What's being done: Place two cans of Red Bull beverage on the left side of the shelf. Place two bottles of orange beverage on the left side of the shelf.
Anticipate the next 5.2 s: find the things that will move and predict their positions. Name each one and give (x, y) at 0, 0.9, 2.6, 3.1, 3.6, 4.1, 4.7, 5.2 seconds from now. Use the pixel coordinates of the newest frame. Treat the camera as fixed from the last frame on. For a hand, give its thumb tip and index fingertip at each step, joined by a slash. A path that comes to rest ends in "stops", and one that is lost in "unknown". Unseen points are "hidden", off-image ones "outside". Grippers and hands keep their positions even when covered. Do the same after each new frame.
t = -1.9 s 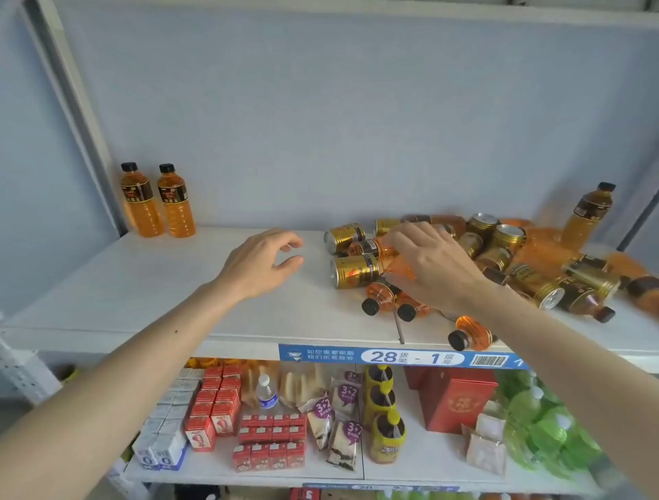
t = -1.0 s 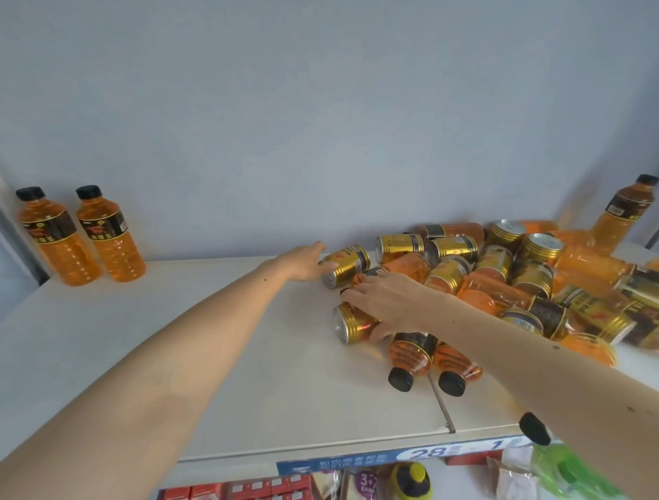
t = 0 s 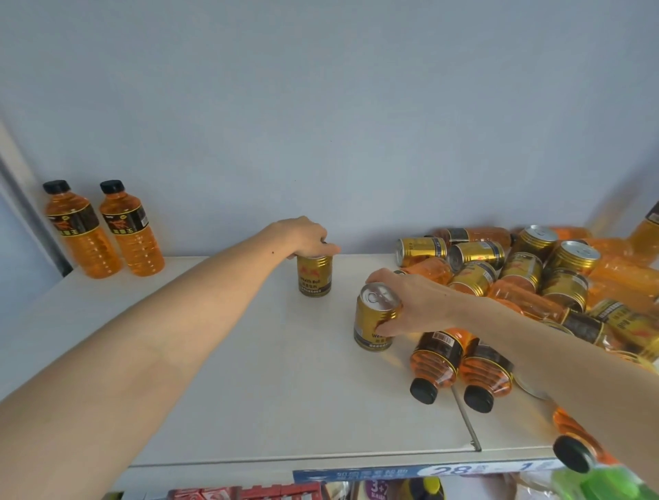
gold Red Bull can: (314, 273) (262, 266) (264, 250) stops
gold Red Bull can: (376, 318) (315, 273) (302, 252) stops
orange drink bottle with black cap: (424, 271) (424, 271) (424, 271) (404, 284) (387, 284) (318, 295) (308, 298) (270, 305)
orange drink bottle with black cap: (440, 356) (440, 356) (440, 356) (440, 356) (432, 367) (421, 368) (397, 341) (366, 331)
left hand: (339, 246)/(312, 248) (262, 263)/(272, 236) (359, 271)/(361, 239) (385, 307)/(370, 266) (345, 273)/(342, 262) (333, 232)/(325, 229) (325, 249)/(311, 232) (280, 247)/(257, 238)
right hand: (373, 327)/(365, 277) (310, 270)/(317, 247) (402, 245)/(410, 230) (426, 277)/(427, 270) (439, 382)/(413, 349) (394, 385)/(386, 360) (397, 260)/(397, 243) (344, 263)/(357, 250)

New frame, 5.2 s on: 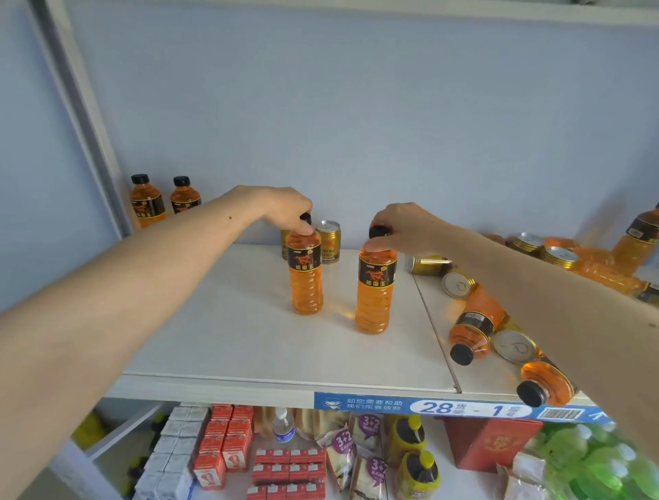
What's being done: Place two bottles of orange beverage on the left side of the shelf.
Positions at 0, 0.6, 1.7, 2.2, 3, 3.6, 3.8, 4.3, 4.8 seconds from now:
gold Red Bull can: (285, 244) (285, 244) (285, 244) (285, 244) (289, 238) (303, 239) (304, 239) stops
orange drink bottle with black cap: (305, 268) (207, 236) (229, 220) (229, 220) (226, 213) stops
orange drink bottle with black cap: (376, 283) (268, 239) (267, 221) (269, 221) (265, 214) stops
left hand: (313, 228)/(296, 222) (209, 203)/(202, 196) (230, 188)/(225, 181) (231, 190)/(227, 179) (294, 228)/(290, 211) (303, 230)/(307, 221) (303, 232)/(309, 221) (342, 239)/(351, 223) (432, 306)/(440, 281)
right hand: (361, 242)/(371, 235) (252, 203)/(262, 199) (252, 190)/(260, 185) (254, 190)/(263, 182) (318, 236)/(325, 213) (336, 239)/(336, 218) (334, 238)/(335, 217) (390, 254)/(396, 230) (481, 314)/(490, 298)

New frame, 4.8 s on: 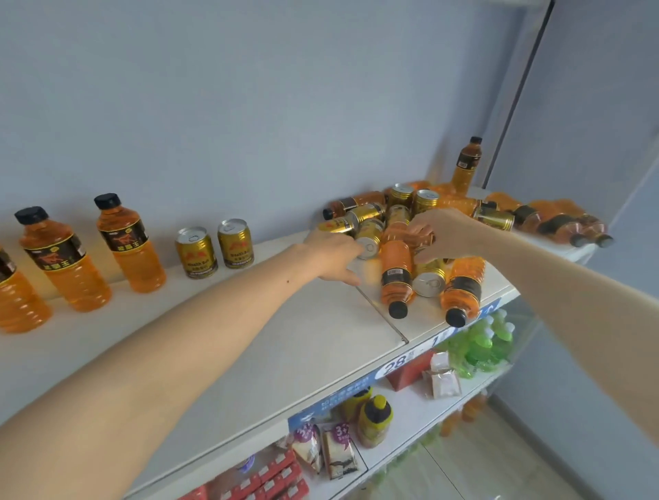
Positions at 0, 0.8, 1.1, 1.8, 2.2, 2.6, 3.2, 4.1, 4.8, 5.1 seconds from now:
orange drink bottle with black cap: (396, 273) (402, 269) (405, 257) (394, 247) (384, 254) (364, 254) (213, 305) outside outside outside
orange drink bottle with black cap: (463, 289) (473, 291) (488, 264) (489, 254) (490, 239) (471, 228) (322, 266) (15, 319) outside outside
left hand: (362, 277)/(358, 251) (402, 307)/(390, 267) (411, 261)/(403, 243) (418, 218)/(407, 206) (416, 217)/(401, 203) (398, 217)/(382, 206) (222, 268)/(213, 257) outside outside outside
right hand: (403, 269)/(404, 252) (458, 328)/(441, 304) (473, 274)/(465, 250) (478, 216)/(490, 215) (480, 198)/(496, 196) (461, 181)/(477, 178) (295, 217)/(318, 211) outside/(17, 261) outside outside

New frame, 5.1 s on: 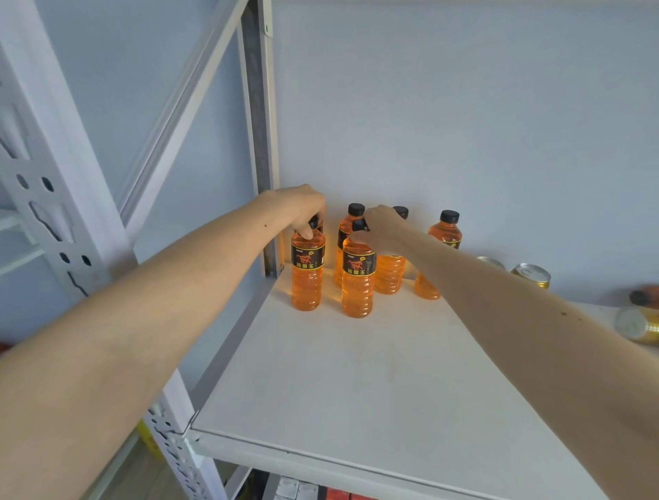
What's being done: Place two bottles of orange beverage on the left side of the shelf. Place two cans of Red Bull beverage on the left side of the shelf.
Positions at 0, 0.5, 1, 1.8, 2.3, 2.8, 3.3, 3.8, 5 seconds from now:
orange drink bottle with black cap: (358, 270) (350, 268) (350, 268) (357, 253) stops
gold Red Bull can: (639, 325) (639, 325) (639, 325) (639, 325) (639, 325) (639, 325) (651, 329) (636, 316) (610, 326)
left hand: (312, 232)/(320, 217) (308, 234)/(318, 219) (306, 225)/(316, 207) (513, 279)/(519, 258) outside (655, 341)/(644, 309) (658, 345)/(640, 311) (650, 314)/(636, 295) (618, 328)/(632, 307)
right hand: (353, 230)/(367, 236) (345, 226)/(361, 231) (345, 229)/(360, 226) (562, 312)/(572, 309) outside outside outside outside outside

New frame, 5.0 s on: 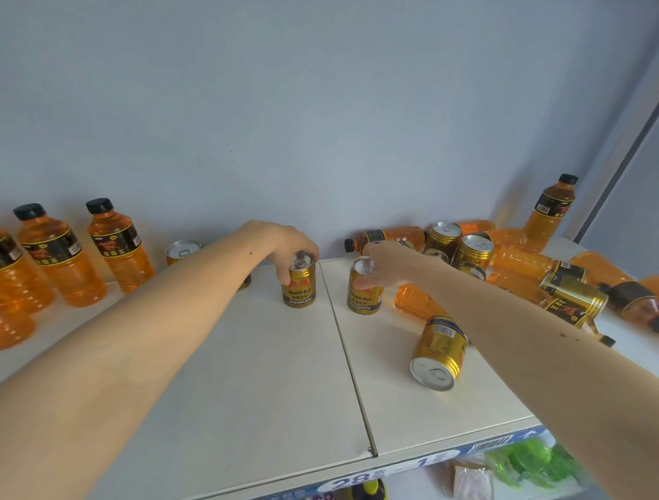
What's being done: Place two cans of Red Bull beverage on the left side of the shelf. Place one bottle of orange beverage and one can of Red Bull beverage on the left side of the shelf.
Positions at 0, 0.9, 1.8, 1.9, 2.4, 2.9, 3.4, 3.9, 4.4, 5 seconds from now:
gold Red Bull can: (299, 280) (190, 317) (185, 298) (184, 298) (179, 296) (176, 295) stops
gold Red Bull can: (364, 286) (271, 295) (229, 291) stops
gold Red Bull can: (439, 353) (439, 353) (439, 353) (439, 353) (439, 353) (439, 353) (439, 353) (439, 353) (432, 360) (386, 315)
orange drink bottle with black cap: (420, 303) (420, 303) (420, 303) (420, 303) (420, 303) (420, 303) (420, 303) (450, 312) (463, 311) (432, 280)
left hand: (287, 283)/(313, 258) (172, 318)/(206, 283) (157, 295)/(197, 268) (157, 294)/(197, 268) (166, 287)/(205, 249) (287, 279)/(317, 247) (397, 307)/(416, 268) (408, 315)/(420, 282) (488, 358)/(452, 300) (398, 325)/(389, 301)
right hand: (355, 282)/(369, 262) (258, 291)/(272, 276) (216, 285)/(231, 271) (215, 287)/(230, 271) (221, 294)/(232, 253) (331, 293)/(343, 258) (490, 318)/(497, 304) (497, 343)/(508, 325) (498, 331)/(513, 314) (466, 254)/(470, 254)

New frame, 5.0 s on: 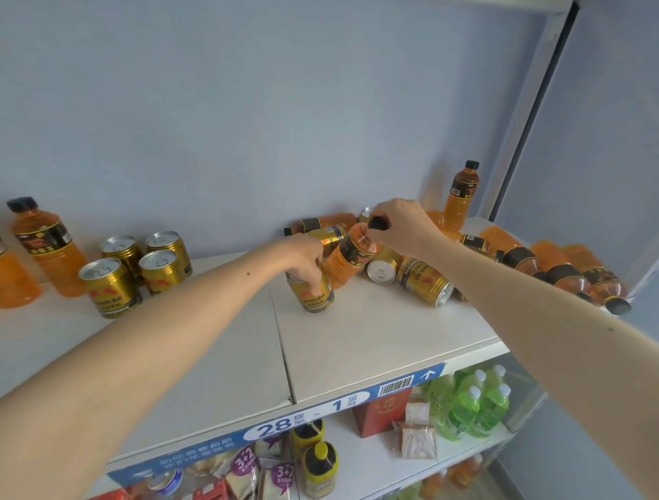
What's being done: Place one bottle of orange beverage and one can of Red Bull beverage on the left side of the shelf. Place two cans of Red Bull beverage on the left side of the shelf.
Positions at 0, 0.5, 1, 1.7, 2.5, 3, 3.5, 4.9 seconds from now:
gold Red Bull can: (312, 289) (289, 286) (194, 305) (90, 320) (85, 315) stops
orange drink bottle with black cap: (350, 255) (335, 253) (271, 261) (217, 274) (125, 310) (78, 281) (78, 274) hidden
left hand: (316, 294)/(311, 275) (298, 284)/(298, 258) (206, 301)/(187, 284) (105, 311)/(81, 298) outside outside outside (281, 258)/(276, 239)
right hand: (370, 227)/(374, 228) (331, 213)/(334, 204) (252, 215)/(256, 211) (141, 230)/(151, 225) outside outside outside (334, 273)/(337, 247)

